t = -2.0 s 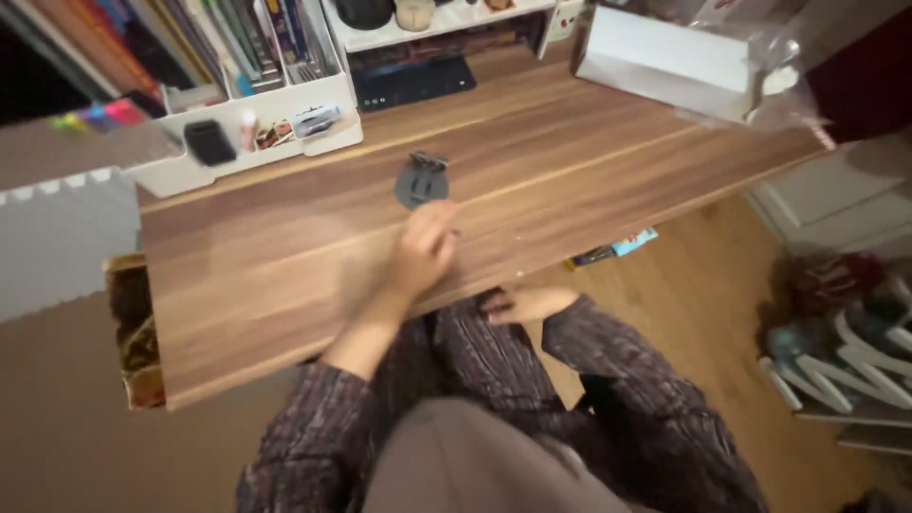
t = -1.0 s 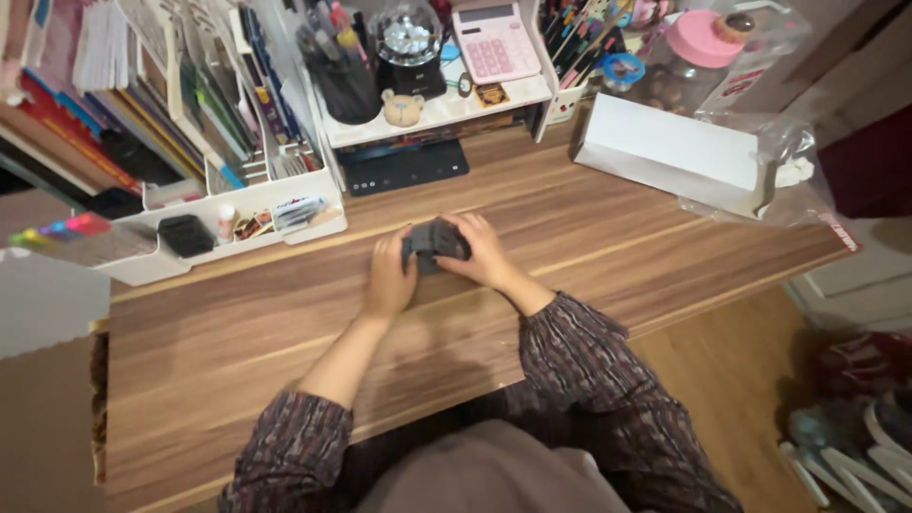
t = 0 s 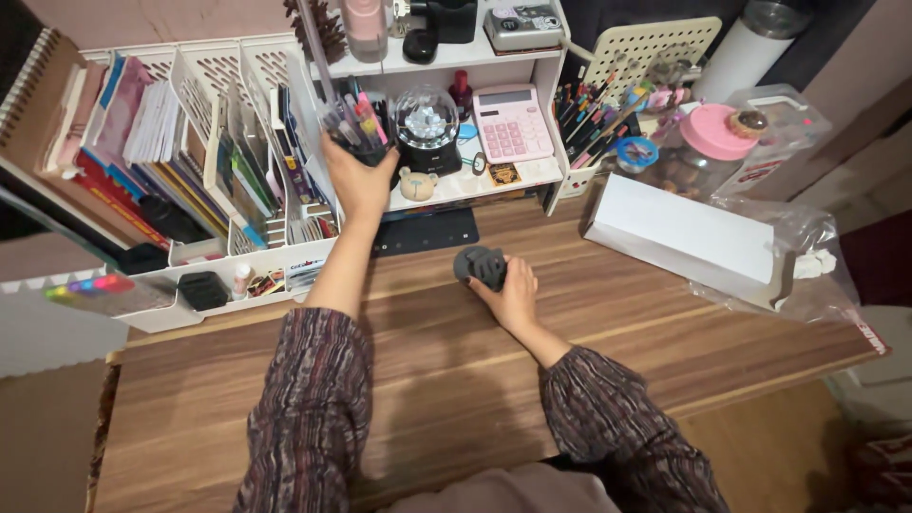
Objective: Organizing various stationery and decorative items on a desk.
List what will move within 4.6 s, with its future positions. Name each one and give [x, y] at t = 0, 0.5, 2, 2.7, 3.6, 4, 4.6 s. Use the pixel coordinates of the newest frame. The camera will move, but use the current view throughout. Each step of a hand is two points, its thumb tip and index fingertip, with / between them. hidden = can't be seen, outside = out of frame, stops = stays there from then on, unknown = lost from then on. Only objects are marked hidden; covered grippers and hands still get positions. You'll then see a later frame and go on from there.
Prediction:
black pen holder with pens: [362, 143] [392, 262] [194, 395] [173, 396] stops
small beige bear-shaped item: [418, 184] [418, 184] [292, 282] [301, 351] [256, 294] [262, 286] [262, 286]
left hand: [394, 147]/[319, 126] [424, 295]/[370, 249] [204, 434]/[153, 381] [292, 374]/[278, 345] [260, 330]/[250, 298] [261, 323]/[250, 288] [259, 322]/[246, 284]
right hand: [472, 279]/[502, 258] [477, 284]/[511, 245] [298, 284]/[297, 269] [316, 344]/[309, 336] [274, 289]/[277, 290] [272, 266]/[275, 257] [359, 135]/[399, 87]

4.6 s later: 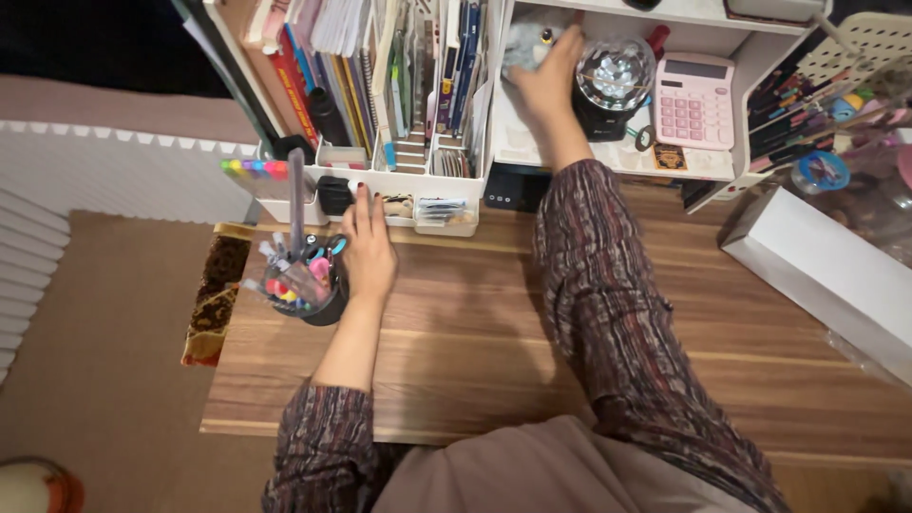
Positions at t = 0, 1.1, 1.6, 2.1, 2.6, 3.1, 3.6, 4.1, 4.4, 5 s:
fluffy gray owl plush: [530, 50] [564, 126] [558, 177] [506, 165] [640, 51] outside outside outside outside outside
black earbuds case: hidden outside outside outside [741, 61] [807, 113] [652, 225] [641, 241] stops
left hand: [378, 236]/[377, 195] [387, 236]/[385, 198] [568, 185]/[551, 143] [518, 175]/[491, 138] [649, 72]/[638, 8] outside outside outside outside outside
right hand: [516, 65]/[579, 20] [563, 152]/[604, 95] [615, 164]/[613, 115] [628, 9]/outside [740, 86]/[761, 53] [826, 135]/[848, 111] [665, 238]/[672, 216] [771, 43]/outside [745, 19]/outside [857, 10]/outside

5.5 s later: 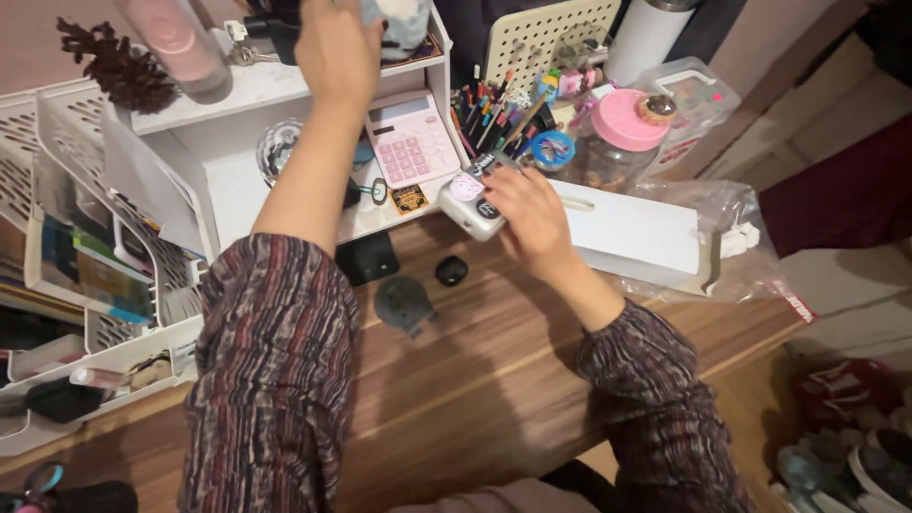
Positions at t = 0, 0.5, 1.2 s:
silver compact camera with stickers and strap: [477, 197] [338, 321] outside
left hand: [380, 24]/outside [322, 334]/[339, 309] outside
right hand: [503, 213]/[489, 190] [367, 317]/[342, 322] [24, 372]/[7, 379]

